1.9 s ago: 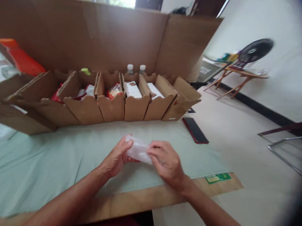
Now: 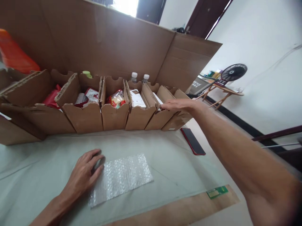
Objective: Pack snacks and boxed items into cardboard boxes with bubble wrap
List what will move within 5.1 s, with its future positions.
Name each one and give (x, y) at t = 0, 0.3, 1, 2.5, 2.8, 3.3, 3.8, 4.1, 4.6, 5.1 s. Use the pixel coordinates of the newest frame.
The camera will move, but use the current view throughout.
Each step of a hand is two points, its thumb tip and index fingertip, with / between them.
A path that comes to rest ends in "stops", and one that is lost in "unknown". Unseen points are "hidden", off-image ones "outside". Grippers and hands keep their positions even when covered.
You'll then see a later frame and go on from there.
long bubble wrap sheet: hidden hidden hidden hidden hidden hidden (137, 98) (154, 98) (106, 166) (113, 180)
left hand: (101, 164)/(104, 156) (100, 163)/(104, 156) (96, 157)/(100, 152) (96, 152)/(94, 140) (88, 149)/(86, 140) (118, 178)/(120, 160) (119, 178)/(120, 159) (117, 174)/(119, 157) (102, 177)/(112, 160) (94, 204)/(91, 148)

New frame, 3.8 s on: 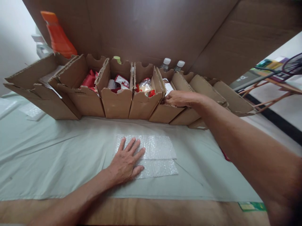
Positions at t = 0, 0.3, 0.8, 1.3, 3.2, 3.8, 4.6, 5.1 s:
long bubble wrap sheet: (168, 90) (201, 89) (133, 153) (143, 168) (145, 165) (145, 165) (145, 165) hidden
large bubble wrap sheet: hidden hidden hidden hidden (158, 79) outside (233, 188) (151, 159)
left hand: (143, 166)/(144, 150) (143, 163)/(145, 147) (140, 164)/(144, 149) (139, 187)/(135, 135) (139, 170)/(141, 154) (162, 199)/(158, 161) outside (116, 138)/(119, 129)
right hand: (164, 92)/(171, 95) (225, 83)/(216, 88) (158, 190)/(155, 175) (174, 184)/(171, 189) (178, 80)/(171, 89) (187, 167)/(176, 167) unknown

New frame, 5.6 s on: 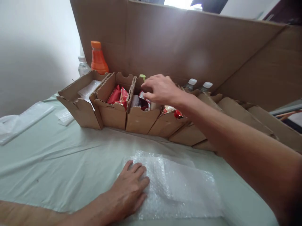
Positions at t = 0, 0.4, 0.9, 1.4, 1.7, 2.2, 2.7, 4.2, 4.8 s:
bubble wrap sheet: (135, 101) (139, 88) (150, 202) (165, 211) (160, 223) outside (170, 213) (193, 205) (193, 205)
left hand: (146, 196)/(147, 186) (146, 195)/(148, 184) (138, 181)/(147, 174) (157, 208)/(150, 171) (144, 214)/(142, 182) outside/(187, 207) (165, 202)/(164, 175) (131, 107)/(132, 106) (129, 170)/(124, 172)
right hand: (144, 96)/(144, 94) (144, 88)/(144, 86) (179, 223)/(168, 224) (223, 201)/(222, 183) (220, 184)/(213, 177) outside/(200, 217) (197, 203)/(175, 168) (197, 176)/(192, 168) (202, 202)/(217, 182)

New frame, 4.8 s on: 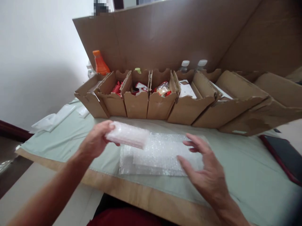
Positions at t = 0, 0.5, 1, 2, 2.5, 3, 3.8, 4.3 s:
bubble wrap sheet: (128, 134) (142, 157) (152, 206) (161, 148) stops
wide bubble wrap sheet: (96, 87) (96, 87) (96, 87) (96, 87) (83, 71) (99, 157) (149, 173) (152, 153)
left hand: (117, 126)/(117, 131) (138, 156)/(140, 154) outside (92, 80)/(92, 84) (81, 67)/(81, 74) (79, 155)/(94, 147) (113, 158)/(115, 158) (125, 146)/(134, 148)
right hand: (180, 154)/(188, 135) (162, 160)/(153, 163) (169, 171)/(167, 147) (182, 153)/(185, 147) (182, 154)/(185, 147) (167, 170)/(170, 142) (169, 197)/(172, 189) (211, 195)/(213, 185)

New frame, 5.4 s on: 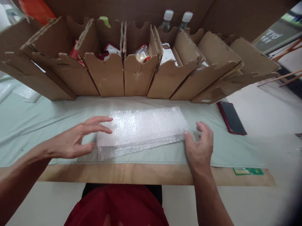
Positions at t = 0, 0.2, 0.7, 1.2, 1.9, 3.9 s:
wide bubble wrap sheet: (142, 127) (142, 127) (144, 130) (141, 131) (131, 140) (8, 108)
left hand: (95, 142)/(111, 135) (123, 117)/(124, 109) (137, 125)/(128, 121) (146, 128)/(139, 129) (124, 143)/(130, 137) (21, 131)/(31, 119)
right hand: (186, 130)/(194, 122) (171, 136)/(176, 125) (148, 146)/(148, 136) (147, 146)/(147, 135) (162, 148)/(160, 144) unknown

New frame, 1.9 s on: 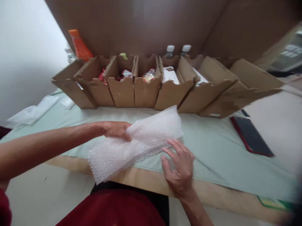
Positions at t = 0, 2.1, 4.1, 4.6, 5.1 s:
wide bubble wrap sheet: (137, 143) (54, 112) (65, 125) stops
left hand: (130, 143)/(136, 140) (59, 127)/(66, 120) unknown

